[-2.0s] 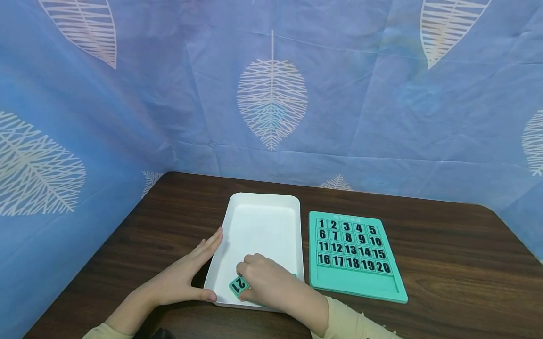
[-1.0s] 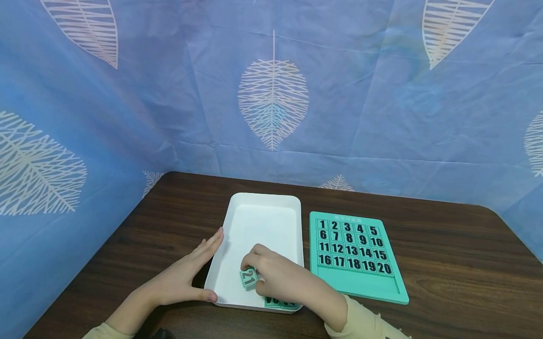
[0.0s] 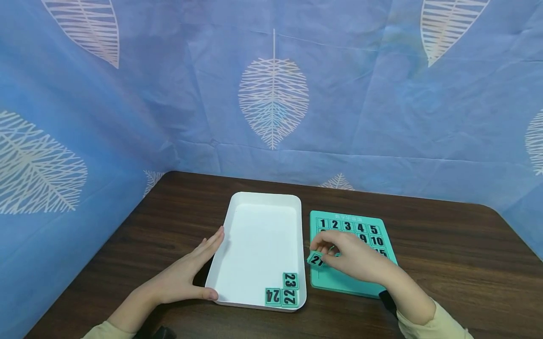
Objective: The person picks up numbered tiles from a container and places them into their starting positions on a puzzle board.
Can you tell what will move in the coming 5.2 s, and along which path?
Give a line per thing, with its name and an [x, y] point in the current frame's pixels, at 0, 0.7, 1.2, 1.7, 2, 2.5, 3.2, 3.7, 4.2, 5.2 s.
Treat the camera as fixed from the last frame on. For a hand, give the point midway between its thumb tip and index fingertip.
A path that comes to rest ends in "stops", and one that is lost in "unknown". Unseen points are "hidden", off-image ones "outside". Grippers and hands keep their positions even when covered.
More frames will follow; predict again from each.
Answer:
teal number tile 21: [316, 260] [326, 272] [327, 273] [327, 273] [326, 273] hidden hidden hidden hidden hidden
right hand: [323, 253] [331, 263] [329, 267] [328, 268] [325, 267] [304, 268] [284, 284] [287, 294] [286, 295] [292, 298]

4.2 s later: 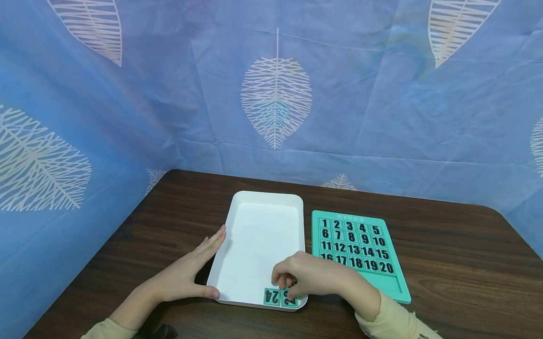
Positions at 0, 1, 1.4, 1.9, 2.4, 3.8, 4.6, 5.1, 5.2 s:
teal number tile 22: [289, 297] [289, 298] [289, 288] [318, 268] [345, 272] [344, 275] hidden hidden hidden
right hand: [287, 294] [293, 297] [291, 285] [324, 262] [349, 265] [340, 264] [293, 284] stops

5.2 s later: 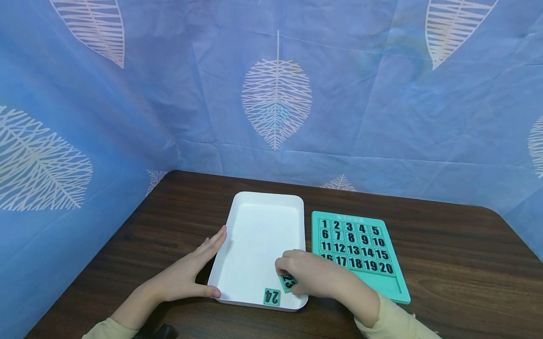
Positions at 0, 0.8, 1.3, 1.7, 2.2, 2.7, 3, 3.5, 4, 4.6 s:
teal number tile 23: [288, 282] [322, 263] [356, 266] [360, 275] stops
right hand: [294, 285] [327, 265] [360, 271] [365, 278] [365, 280] [363, 277] [362, 278] [346, 272] [285, 284] [278, 296]

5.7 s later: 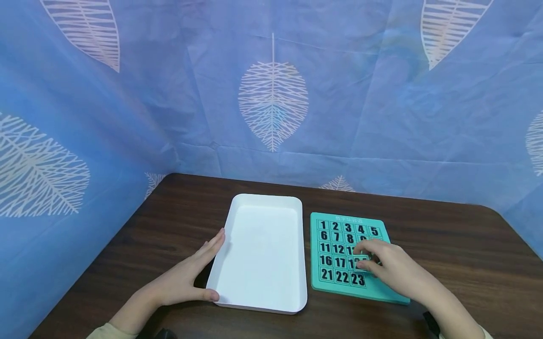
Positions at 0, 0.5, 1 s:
teal number tile 24: [362, 260] [378, 281] hidden
right hand: [360, 261] [378, 277] unknown

